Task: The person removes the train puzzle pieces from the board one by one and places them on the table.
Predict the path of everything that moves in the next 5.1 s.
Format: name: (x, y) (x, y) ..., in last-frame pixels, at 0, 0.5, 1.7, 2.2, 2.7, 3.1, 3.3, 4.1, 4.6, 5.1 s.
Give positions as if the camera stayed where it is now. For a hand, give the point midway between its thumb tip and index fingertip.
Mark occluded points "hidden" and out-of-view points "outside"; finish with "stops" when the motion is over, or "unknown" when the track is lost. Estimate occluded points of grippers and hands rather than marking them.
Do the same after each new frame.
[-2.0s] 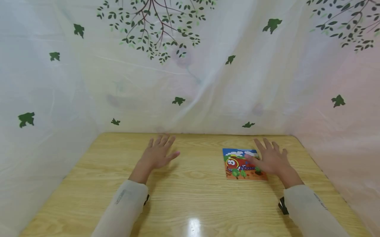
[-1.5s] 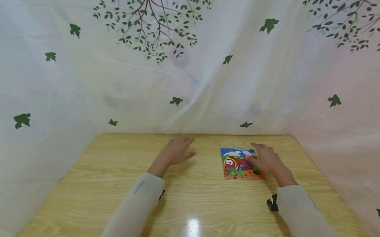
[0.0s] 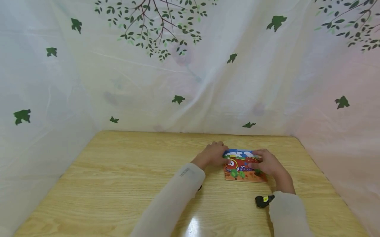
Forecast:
corner puzzle piece with sky and greenery: (230, 154) (230, 154) (230, 154) (230, 153) (231, 153) (231, 153) (231, 153) (219, 149) (199, 148) (168, 149)
left hand: (230, 155) (229, 156) (229, 155) (230, 156) (230, 155) (229, 153) (228, 152) (218, 146) (197, 144) (165, 145)
right hand: (250, 159) (251, 159) (245, 156) (238, 159) (237, 160) (237, 160) (237, 160) (237, 161) stops

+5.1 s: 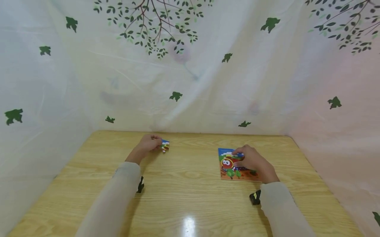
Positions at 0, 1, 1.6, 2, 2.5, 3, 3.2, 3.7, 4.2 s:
corner puzzle piece with sky and greenery: (165, 145) (142, 147) stops
left hand: (163, 142) (140, 145) (139, 149) (142, 144) (159, 141) (185, 143) (196, 145) (221, 153) (229, 158)

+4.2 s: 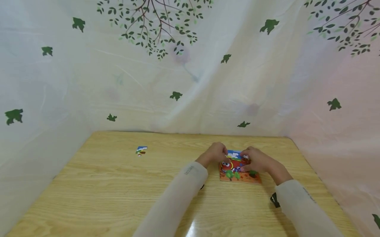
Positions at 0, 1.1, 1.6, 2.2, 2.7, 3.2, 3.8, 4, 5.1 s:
puzzle piece with blue sky and clouds: (236, 155) (235, 155) (235, 155) (236, 155) (236, 154) (233, 154) (221, 149) (214, 147) (179, 144)
left hand: (229, 159) (230, 159) (231, 160) (232, 159) (233, 156) (230, 154) (217, 148) (211, 147) (174, 143)

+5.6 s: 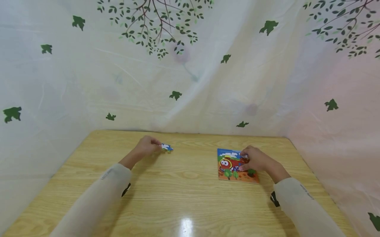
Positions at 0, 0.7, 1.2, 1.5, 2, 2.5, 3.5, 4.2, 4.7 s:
left hand: (162, 147) (158, 151) (163, 149) (173, 149) (192, 150) (212, 152) (235, 157) (242, 159) (243, 160)
right hand: (239, 162) (239, 163) (239, 162) (240, 161) (246, 162) stops

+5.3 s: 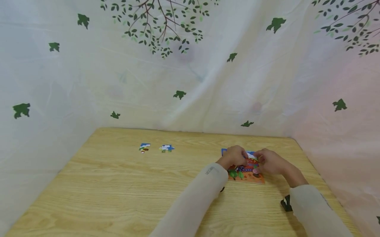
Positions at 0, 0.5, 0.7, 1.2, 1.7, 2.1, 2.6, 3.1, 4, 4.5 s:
corner puzzle piece with cloud and red patch: (252, 157) (251, 156) (250, 156) (250, 156) (249, 156) (244, 153) (228, 148) (210, 144) (189, 146) (189, 147)
left hand: (248, 162) (246, 162) (247, 161) (247, 161) (246, 158) (240, 154) (227, 150) (210, 146) (188, 148) (187, 149)

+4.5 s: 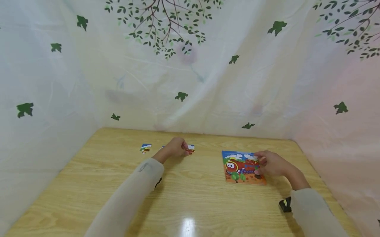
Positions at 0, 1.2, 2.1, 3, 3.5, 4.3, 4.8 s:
puzzle piece with train face: (232, 167) (232, 167) (231, 166) (231, 166) (231, 164) (231, 164) (224, 154)
left hand: (188, 152) (229, 164) (231, 166) (232, 167) (231, 165) (232, 164) (223, 151)

